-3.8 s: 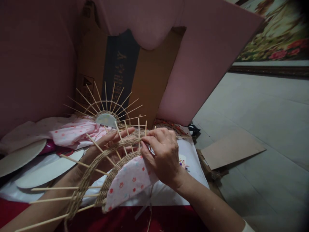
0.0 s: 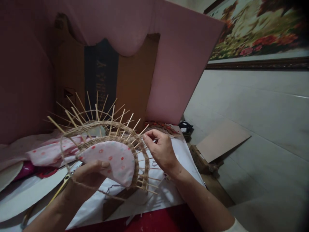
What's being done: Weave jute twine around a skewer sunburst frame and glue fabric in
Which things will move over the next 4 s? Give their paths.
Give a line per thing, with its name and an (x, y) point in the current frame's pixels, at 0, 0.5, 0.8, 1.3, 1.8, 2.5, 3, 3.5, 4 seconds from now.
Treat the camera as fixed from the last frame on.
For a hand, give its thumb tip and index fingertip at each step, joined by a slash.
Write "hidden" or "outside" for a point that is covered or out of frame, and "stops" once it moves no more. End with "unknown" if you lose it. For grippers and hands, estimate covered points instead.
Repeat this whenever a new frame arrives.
woven skewer sunburst frame with pink floral fabric: (111, 152) (113, 155) (113, 156) (113, 156) (112, 157) (112, 158) (111, 155) (106, 155) (110, 162)
floral hot glue gun: (172, 167) (172, 167) (172, 167) (172, 167) (172, 167) (172, 167) (176, 173) (191, 168) (188, 158)
jute twine strand: (80, 184) (80, 187) (79, 187) (79, 186) (66, 175) (67, 169) (71, 171) (62, 178) (55, 178)
left hand: (109, 163)/(112, 152) (112, 166)/(118, 154) (112, 167)/(121, 150) (112, 162)/(116, 153) (96, 153)/(109, 146) (93, 146)/(107, 143) (95, 142)/(109, 139) (85, 141)/(101, 136) (95, 148)/(103, 148)
right hand: (144, 135)/(142, 139) (140, 140)/(141, 139) (142, 138)/(142, 139) (141, 138)/(141, 140) (140, 139)/(140, 142) (172, 136)/(169, 143) (174, 182)/(176, 171) (186, 172)/(188, 164) (178, 165)/(175, 179)

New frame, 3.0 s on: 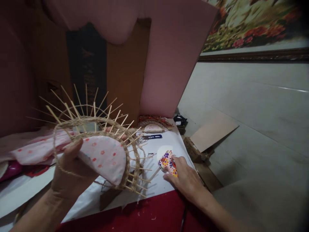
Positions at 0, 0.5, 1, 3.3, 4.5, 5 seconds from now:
woven skewer sunburst frame with pink floral fabric: (104, 150) (99, 149) (103, 156) (103, 160) stops
floral hot glue gun: (169, 163) (183, 156) (179, 146) (155, 147) (156, 147) (157, 144)
jute twine strand: (60, 168) (51, 175) (42, 175) (40, 177) (44, 177) (45, 177)
left hand: (85, 137)/(101, 133) (74, 136)/(91, 131) (85, 143)/(94, 142) (91, 146)/(96, 147) (88, 144)/(98, 144) (89, 144)/(99, 144)
right hand: (168, 171)/(170, 161) (179, 161)/(181, 154) (171, 154)/(168, 168) (150, 156)/(152, 168) (149, 154)/(156, 172) (152, 151)/(150, 164)

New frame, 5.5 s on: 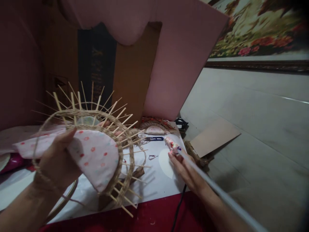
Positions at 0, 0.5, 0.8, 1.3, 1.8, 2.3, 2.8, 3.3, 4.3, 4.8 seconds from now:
woven skewer sunburst frame with pink floral fabric: (98, 148) (97, 148) (102, 155) (106, 157) (109, 159) stops
floral hot glue gun: (173, 147) (172, 167) (172, 165) (175, 161) stops
jute twine strand: (39, 169) (35, 167) (37, 171) (36, 172) (32, 175) (32, 174) (38, 175) (41, 176) stops
left hand: (79, 132)/(91, 129) (77, 128)/(90, 127) (84, 137)/(95, 136) (89, 140)/(98, 139) (91, 146)/(100, 143) (94, 147)/(99, 143) (96, 148)/(100, 144) (95, 147)/(101, 146) (94, 146)/(101, 143) (93, 146)/(99, 145)
right hand: (171, 153)/(173, 158) (171, 159)/(171, 156) (141, 144)/(142, 138) (139, 140)/(140, 136) (143, 140)/(142, 133) (144, 139)/(145, 129) (143, 140)/(142, 132) (143, 140)/(141, 133) (144, 139)/(141, 135) (143, 140)/(139, 138)

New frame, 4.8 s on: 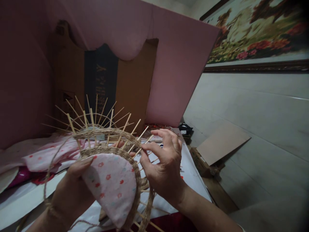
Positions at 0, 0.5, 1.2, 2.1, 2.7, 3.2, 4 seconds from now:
woven skewer sunburst frame with pink floral fabric: (113, 171) (113, 171) (113, 171) (113, 171) (113, 171) (109, 170) (98, 151)
jute twine strand: (45, 193) (45, 194) (46, 194) (46, 194) (52, 194) (51, 192) (56, 186)
left hand: (96, 160)/(102, 158) (96, 158)/(103, 157) (98, 158)/(105, 156) (97, 159)/(104, 156) (96, 157)/(106, 154) (93, 154)/(101, 151) (74, 141)/(90, 132)
right hand: (145, 151)/(142, 149) (146, 150)/(143, 147) (145, 151)/(142, 150) (146, 149)/(144, 148) (152, 147)/(148, 145) (181, 134)/(180, 131) (178, 146)/(174, 164)

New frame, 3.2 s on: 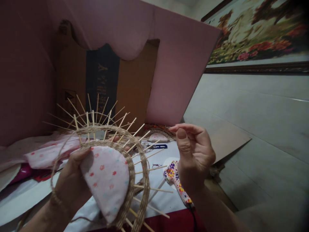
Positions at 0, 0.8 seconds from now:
woven skewer sunburst frame with pink floral fabric: (109, 168) (98, 149)
jute twine strand: (52, 187) (57, 182)
left hand: (94, 151)/(102, 148) (76, 139)/(90, 130)
right hand: (179, 133)/(179, 129) (176, 144)/(172, 161)

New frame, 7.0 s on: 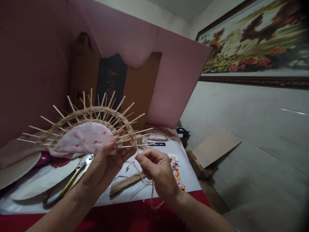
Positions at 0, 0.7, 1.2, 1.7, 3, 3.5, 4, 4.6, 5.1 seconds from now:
woven skewer sunburst frame with pink floral fabric: (86, 133) (94, 133) (86, 130) (88, 131) (97, 131) (92, 131) (98, 130) (107, 132) (114, 136)
jute twine strand: (152, 190) (148, 166) (147, 163) (148, 163) (165, 157) (147, 160) (147, 159) (151, 172) (148, 170)
left hand: (119, 138)/(124, 130) (119, 138)/(125, 132) (125, 141)/(133, 137) (125, 141)/(133, 135) (130, 148)/(142, 143) (132, 148)/(144, 144) (131, 149)/(143, 149) (130, 154)/(143, 148) (134, 156)/(144, 152)
right hand: (137, 155)/(138, 163) (144, 145)/(147, 151) (149, 144)/(153, 150) (150, 140)/(149, 144) (150, 133)/(155, 137) (150, 135)/(151, 141) (152, 132)/(153, 135) (145, 143)/(149, 145) (151, 148)/(151, 152)

